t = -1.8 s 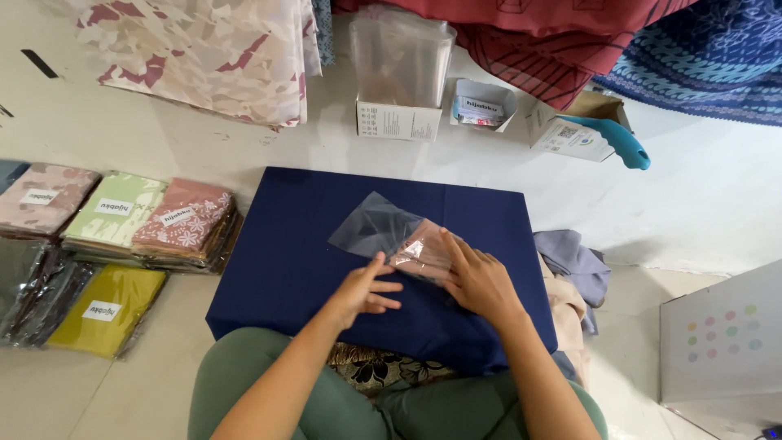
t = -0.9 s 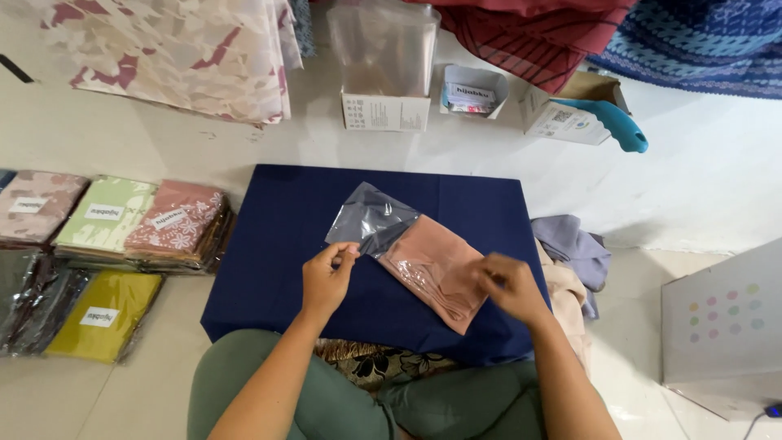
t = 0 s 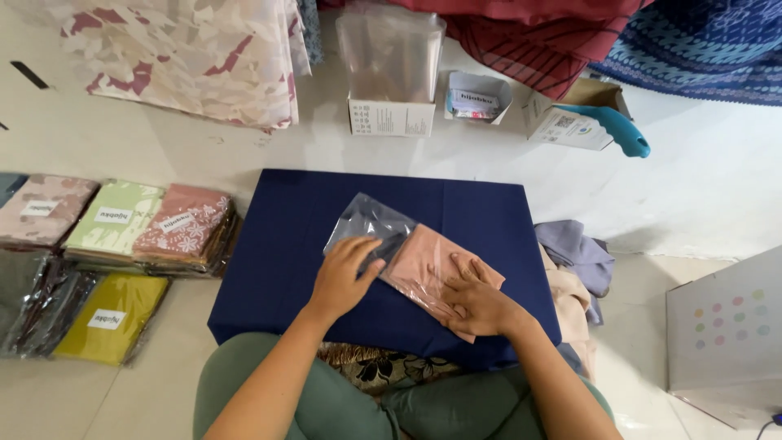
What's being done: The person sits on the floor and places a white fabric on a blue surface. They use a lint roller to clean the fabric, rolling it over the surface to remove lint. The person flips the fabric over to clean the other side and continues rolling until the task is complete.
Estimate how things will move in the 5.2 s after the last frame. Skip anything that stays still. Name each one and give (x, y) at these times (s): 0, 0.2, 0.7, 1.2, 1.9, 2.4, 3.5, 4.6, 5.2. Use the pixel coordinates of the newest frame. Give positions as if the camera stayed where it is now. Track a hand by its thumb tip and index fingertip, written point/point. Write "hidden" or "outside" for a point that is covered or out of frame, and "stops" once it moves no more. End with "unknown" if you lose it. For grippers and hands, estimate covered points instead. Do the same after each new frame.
folded peach-pink scarf: (440, 277) (437, 282) (428, 275) (411, 261) (379, 254) (357, 243) (369, 254) (396, 248) (392, 251)
clear plastic bag: (393, 251) (388, 253) (368, 245) (367, 242) (368, 248) (366, 247) (380, 256) (404, 248) (407, 254)
left hand: (383, 260)/(382, 242) (379, 271)/(367, 237) (423, 279)/(422, 238) (424, 288)/(424, 245) (423, 291)/(421, 248) (422, 295)/(420, 246) (335, 223)/(323, 211) (390, 252)/(386, 220) (347, 220)/(343, 194)
right hand: (445, 323)/(446, 308) (444, 329)/(442, 323) (431, 315)/(415, 304) (429, 309)/(417, 275) (417, 300)/(418, 288) (398, 294)/(389, 282) (446, 241)/(455, 234) (437, 260)/(440, 230) (482, 110)/(481, 110)

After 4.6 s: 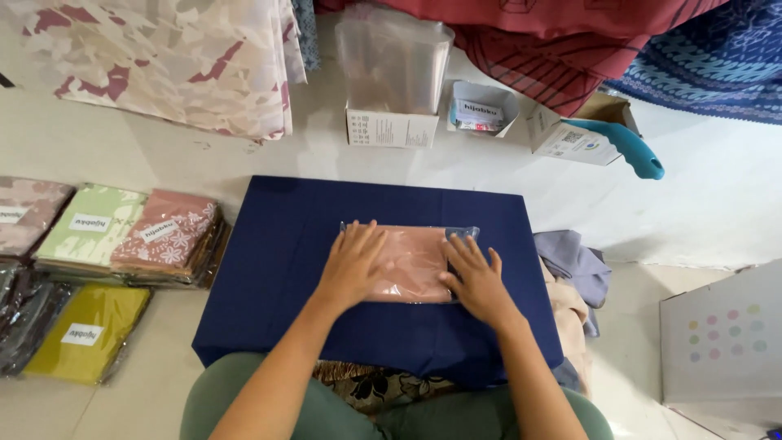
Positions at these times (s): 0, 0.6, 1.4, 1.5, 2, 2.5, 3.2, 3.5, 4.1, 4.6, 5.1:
white hijabku label card: hidden hidden (515, 212) (507, 228) (491, 249) (480, 245) (459, 256) (452, 256) (422, 257) (410, 267) (405, 267)
left hand: (391, 266)/(386, 233) (347, 235)/(343, 208) (337, 230)/(342, 211) (338, 232)/(344, 214) (353, 242)/(358, 226) (353, 243)/(358, 229) (408, 276)/(420, 248) (447, 297)/(448, 265) (456, 297)/(456, 257) (404, 292)/(391, 242) (401, 289)/(389, 242)
right hand: (440, 275)/(442, 244) (487, 122)/(485, 121) (498, 211)/(509, 215) (493, 236)/(507, 247) (496, 258)/(496, 249) (484, 249)/(485, 242) (470, 259)/(476, 245) (465, 259)/(471, 246) (443, 272)/(444, 261) (429, 274)/(432, 268) (431, 282)/(424, 273)

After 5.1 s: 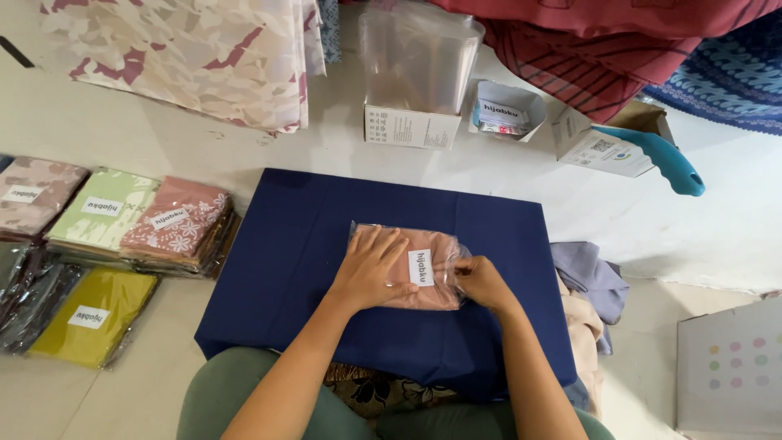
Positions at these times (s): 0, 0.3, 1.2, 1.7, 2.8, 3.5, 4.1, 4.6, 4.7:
folded peach-pink scarf: (406, 266) (403, 267) (408, 266) (413, 266) (408, 268) (443, 211) (441, 218) (426, 264) (428, 260)
clear plastic bag: (409, 266) (406, 267) (410, 266) (415, 265) (426, 270) (448, 210) (442, 212) (426, 283) (429, 279)
white hijabku label card: (420, 266) (405, 267) (404, 267) (408, 266) (401, 273) (441, 225) (438, 232) hidden hidden
left hand: (416, 290)/(405, 240) (417, 291)/(403, 241) (419, 291)/(404, 244) (419, 288)/(408, 243) (433, 246)/(432, 228) (467, 164)/(462, 156) (416, 193)/(400, 189) (388, 318)/(387, 314) (385, 318)/(385, 317)
right hand: (447, 284)/(440, 274) (441, 286)/(431, 279) (440, 282)/(438, 283) (452, 282)/(448, 282) (481, 277)/(496, 257) (509, 208)/(510, 201) (497, 212)/(504, 204) (468, 322)/(463, 317) (471, 323)/(466, 320)

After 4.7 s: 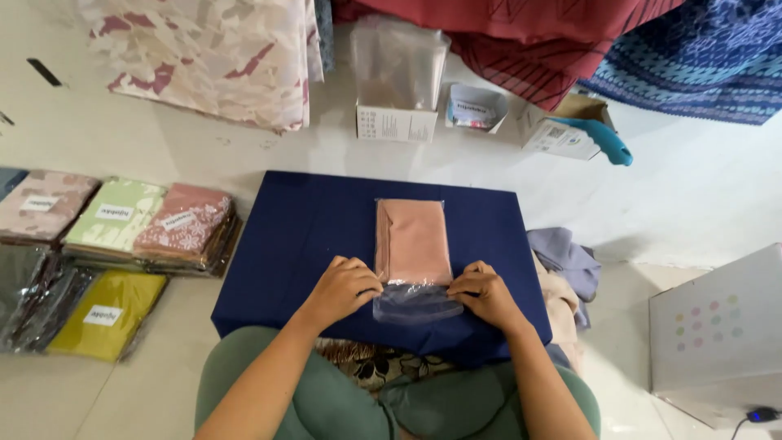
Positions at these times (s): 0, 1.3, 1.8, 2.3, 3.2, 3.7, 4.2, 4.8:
left hand: (377, 293)/(377, 292) (421, 235)/(410, 210) (411, 237)/(408, 210) (409, 241)/(410, 212) (408, 243)/(407, 214) (405, 247)/(409, 216) (406, 241)/(405, 213) (409, 238)/(405, 215)
right hand: (453, 296)/(448, 293) (453, 268)/(457, 271) (411, 228)/(418, 208) (412, 231)/(418, 213) (410, 231)/(415, 214) stops

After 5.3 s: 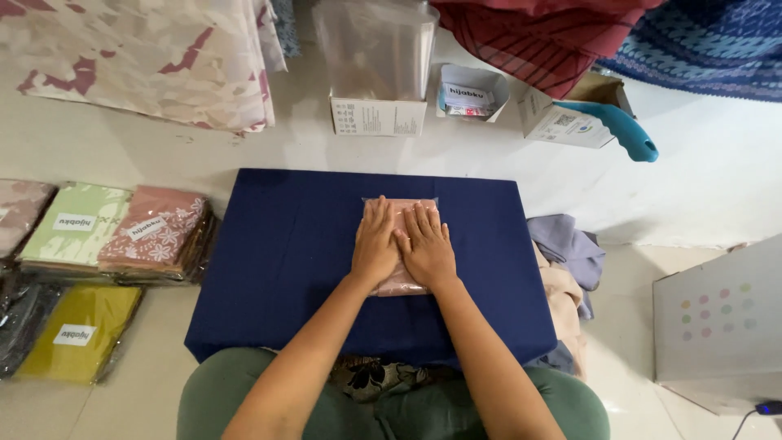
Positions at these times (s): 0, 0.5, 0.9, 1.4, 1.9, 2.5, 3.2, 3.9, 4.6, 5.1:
folded peach-pink scarf: (401, 246) (399, 245) (396, 235) (404, 287) (394, 270) (395, 270) (402, 275) (318, 275) (69, 329) (82, 321)
clear plastic bag: (401, 246) (399, 247) (396, 235) (404, 287) (394, 270) (395, 270) (402, 275) (318, 275) (69, 329) (82, 321)
white hijabku label card: hidden hidden hidden (412, 288) hidden hidden (403, 271) (323, 268) (65, 325) (76, 318)
left hand: (394, 234)/(392, 201) (387, 297)/(382, 271) (380, 292)/(378, 260) (385, 242)/(370, 218) (397, 247)/(390, 218) (396, 253)/(388, 225) (400, 240)/(395, 211) (290, 245)/(290, 227) (49, 355)/(56, 355) (63, 351)/(56, 363)
right hand: (397, 233)/(406, 212) (421, 315)/(422, 272) (436, 270)/(433, 259) (451, 232)/(454, 230) (407, 252)/(412, 222) (400, 256)/(406, 230) (412, 248)/(425, 216) (461, 233)/(472, 213) (453, 232)/(461, 214) (452, 237)/(459, 218)

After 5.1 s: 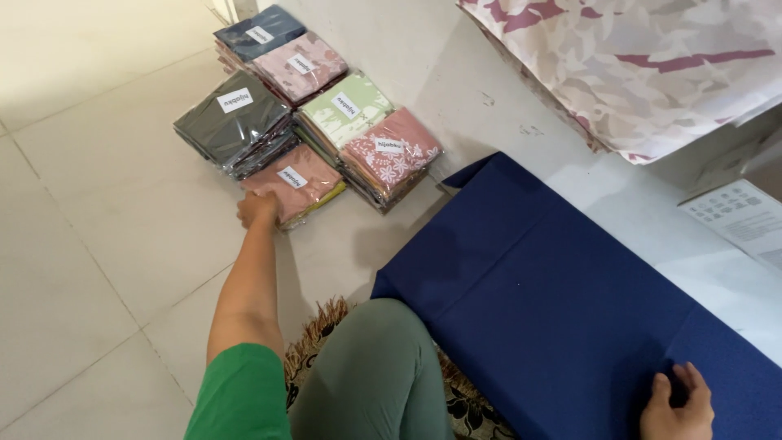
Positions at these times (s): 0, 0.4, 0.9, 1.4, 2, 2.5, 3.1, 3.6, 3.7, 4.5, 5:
folded peach-pink scarf: (293, 182) (291, 179) (286, 175) (306, 209) hidden hidden hidden hidden hidden hidden hidden
clear plastic bag: (293, 182) (291, 179) (286, 175) (306, 209) hidden hidden hidden hidden hidden hidden hidden
white hijabku label card: (292, 177) (290, 177) (286, 174) (306, 205) hidden hidden hidden hidden hidden hidden hidden
left hand: (269, 192)/(258, 197) (311, 218)/(301, 189) (299, 207)/(297, 191) (430, 218)/(427, 175) (615, 314)/(632, 283) (593, 293)/(608, 275) (590, 292)/(604, 274) (596, 300)/(601, 277) (593, 301)/(598, 278) (604, 298)/(617, 282) (599, 296)/(611, 281)
right hand: (662, 382)/(691, 373) (658, 380)/(684, 370) (650, 375)/(674, 364) outside outside outside outside (640, 422)/(646, 416) (645, 424)/(647, 422) outside outside

